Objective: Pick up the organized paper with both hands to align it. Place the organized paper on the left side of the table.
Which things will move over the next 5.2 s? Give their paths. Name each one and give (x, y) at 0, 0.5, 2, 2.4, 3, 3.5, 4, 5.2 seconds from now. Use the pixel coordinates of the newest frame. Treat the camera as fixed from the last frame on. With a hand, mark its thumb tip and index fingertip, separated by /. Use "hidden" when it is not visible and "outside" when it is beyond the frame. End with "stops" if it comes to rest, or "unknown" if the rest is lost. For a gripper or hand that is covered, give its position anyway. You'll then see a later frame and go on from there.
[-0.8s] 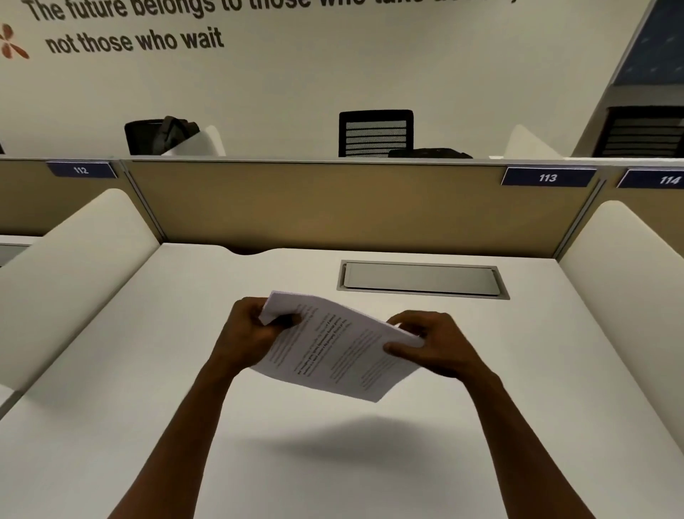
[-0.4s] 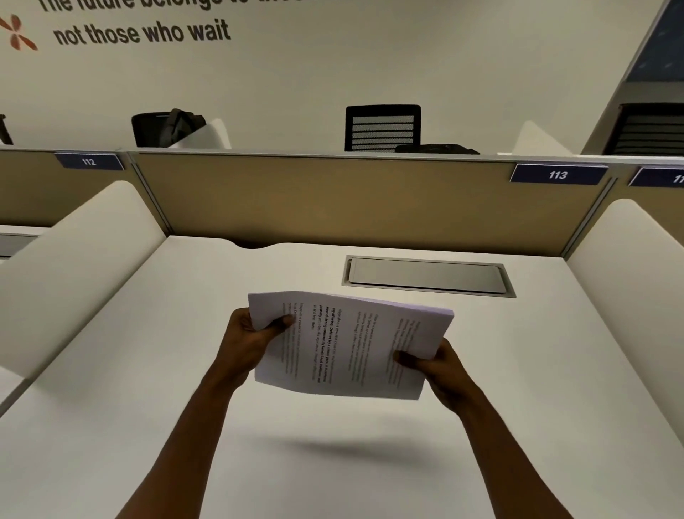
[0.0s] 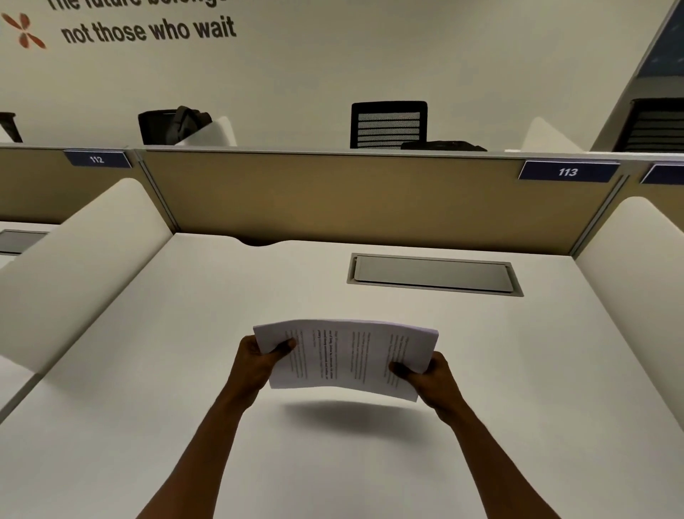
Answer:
stack of printed white paper: (345, 357) (346, 366) (318, 334) (291, 339) (210, 332) (160, 270) (173, 261) (175, 263)
left hand: (292, 341)/(294, 337) (299, 363)/(297, 353) (283, 305)/(289, 302) (255, 323)/(263, 317) (161, 326)/(159, 298) (129, 257)/(126, 243) (154, 247)/(148, 241) (163, 258)/(151, 243)
right hand: (391, 367)/(396, 354) (391, 380)/(397, 366) (395, 242)/(374, 252) (335, 318)/(328, 309) (242, 307)/(243, 301) (202, 263)/(193, 264) (199, 255)/(201, 255) (203, 259)/(216, 258)

